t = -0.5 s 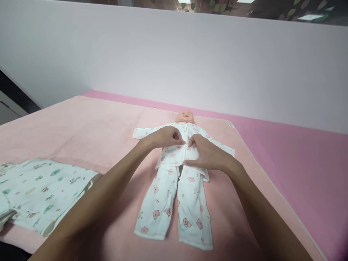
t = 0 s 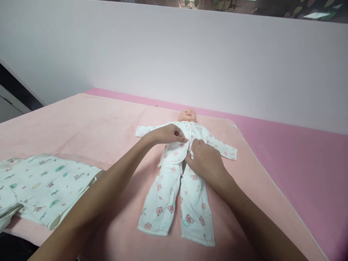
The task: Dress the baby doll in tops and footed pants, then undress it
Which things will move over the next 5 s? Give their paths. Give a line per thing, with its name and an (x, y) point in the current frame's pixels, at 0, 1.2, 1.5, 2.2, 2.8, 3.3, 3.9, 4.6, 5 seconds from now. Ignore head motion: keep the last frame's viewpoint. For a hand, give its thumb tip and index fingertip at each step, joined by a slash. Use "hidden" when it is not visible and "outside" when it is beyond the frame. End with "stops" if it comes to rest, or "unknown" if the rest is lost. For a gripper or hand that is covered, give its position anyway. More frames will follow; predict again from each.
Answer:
left hand: (188, 143)/(179, 143) (184, 141)/(182, 143) (185, 141)/(184, 143) (189, 144)/(179, 144) (186, 142)/(183, 137) (188, 132)/(185, 133) (187, 132)/(186, 133) (187, 132)/(183, 133) (187, 131)/(181, 132)
right hand: (190, 152)/(192, 152) (192, 144)/(191, 145) (189, 143)/(190, 142) (190, 143)/(191, 144) (190, 139)/(192, 137) (192, 130)/(192, 130) (189, 130)/(191, 129) (190, 130)/(192, 127) (191, 129)/(190, 124)

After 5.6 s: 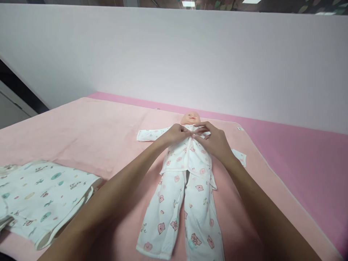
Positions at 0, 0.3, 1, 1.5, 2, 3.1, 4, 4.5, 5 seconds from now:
left hand: (194, 135)/(183, 137) (195, 134)/(182, 135) (196, 132)/(183, 134) (192, 131)/(187, 130) (193, 125)/(192, 125) (194, 125)/(192, 127) (196, 127)/(191, 126) (191, 126)/(191, 125) (192, 126)/(191, 127)
right hand: (196, 135)/(196, 128) (195, 132)/(197, 136) (195, 131)/(197, 136) (197, 130)/(199, 133) (196, 125)/(196, 125) (193, 125)/(194, 125) (194, 124)/(194, 124) (193, 124)/(194, 124) (194, 128)/(192, 125)

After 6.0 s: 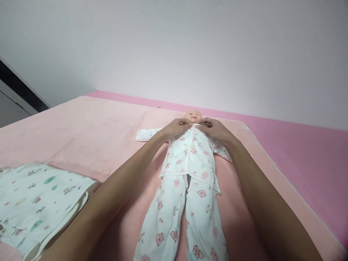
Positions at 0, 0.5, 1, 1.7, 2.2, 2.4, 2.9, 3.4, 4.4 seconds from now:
right hand: (196, 127)/(196, 123) (196, 126)/(196, 124) (196, 126)/(198, 124) (199, 127)/(205, 124) (242, 148)/(240, 149) (242, 151)/(241, 152) (248, 152)/(247, 153) (247, 151)/(247, 152) outside

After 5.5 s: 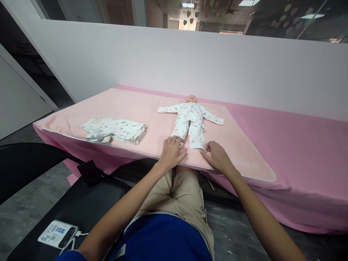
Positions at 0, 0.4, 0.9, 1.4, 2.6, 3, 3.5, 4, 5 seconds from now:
left hand: (185, 149)/(184, 143) (194, 145)/(192, 141) (194, 149)/(192, 141) (191, 147)/(193, 143) (192, 109)/(189, 111) (192, 109)/(190, 111) (193, 108)/(189, 110) (193, 104)/(187, 104) (194, 102)/(190, 104)
right hand: (202, 150)/(207, 150) (204, 148)/(206, 149) (206, 148)/(208, 148) (205, 152)/(208, 151) (191, 109)/(195, 111) (192, 109)/(196, 111) (191, 108)/(195, 111) (192, 105)/(196, 108) (194, 104)/(195, 105)

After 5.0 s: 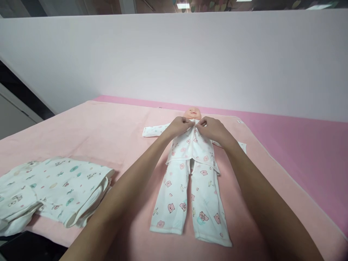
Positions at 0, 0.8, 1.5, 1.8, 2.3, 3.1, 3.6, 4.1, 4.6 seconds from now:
white baby top with pink print: (192, 142) (192, 143) (192, 145) (192, 145) (193, 145) (192, 146) (193, 142) (193, 135) (213, 140)
left hand: (195, 124)/(189, 128) (193, 121)/(188, 124) (193, 120)/(190, 122) (194, 120)/(191, 122) (194, 120)/(190, 123) (195, 118)/(191, 122) (189, 125)/(186, 128) (189, 160)/(183, 156) (147, 143)/(141, 141)
right hand: (196, 126)/(197, 127) (193, 121)/(195, 124) (197, 120)/(197, 122) (195, 121)/(196, 122) (195, 120)/(196, 122) (196, 114)/(195, 121) (196, 132)/(201, 133) (198, 154)/(201, 158) (252, 158)/(260, 167)

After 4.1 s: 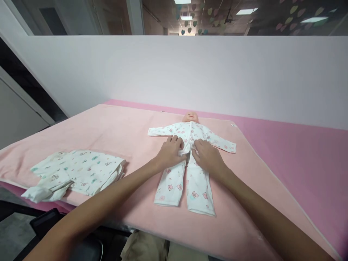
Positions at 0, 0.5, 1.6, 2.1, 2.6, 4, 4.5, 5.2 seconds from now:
white baby top with pink print: (191, 135) (208, 140) stops
white baby pants with pink print: (185, 178) (185, 178) (187, 164) (187, 175) (186, 181) (183, 223) outside hidden
baby doll: (191, 118) (191, 118) (190, 119) (191, 123) (189, 128) (189, 139) (189, 139) hidden
left hand: (186, 153)/(181, 149) (152, 140)/(147, 138) (186, 145)/(177, 143) (182, 157)/(174, 154) (180, 172)/(175, 158) (172, 210)/(173, 191) outside/(163, 248) unknown
right hand: (193, 148)/(195, 151) (237, 152)/(243, 159) (192, 146)/(197, 142) (193, 159)/(202, 154) (192, 176)/(201, 163) (194, 213)/(204, 207) outside unknown

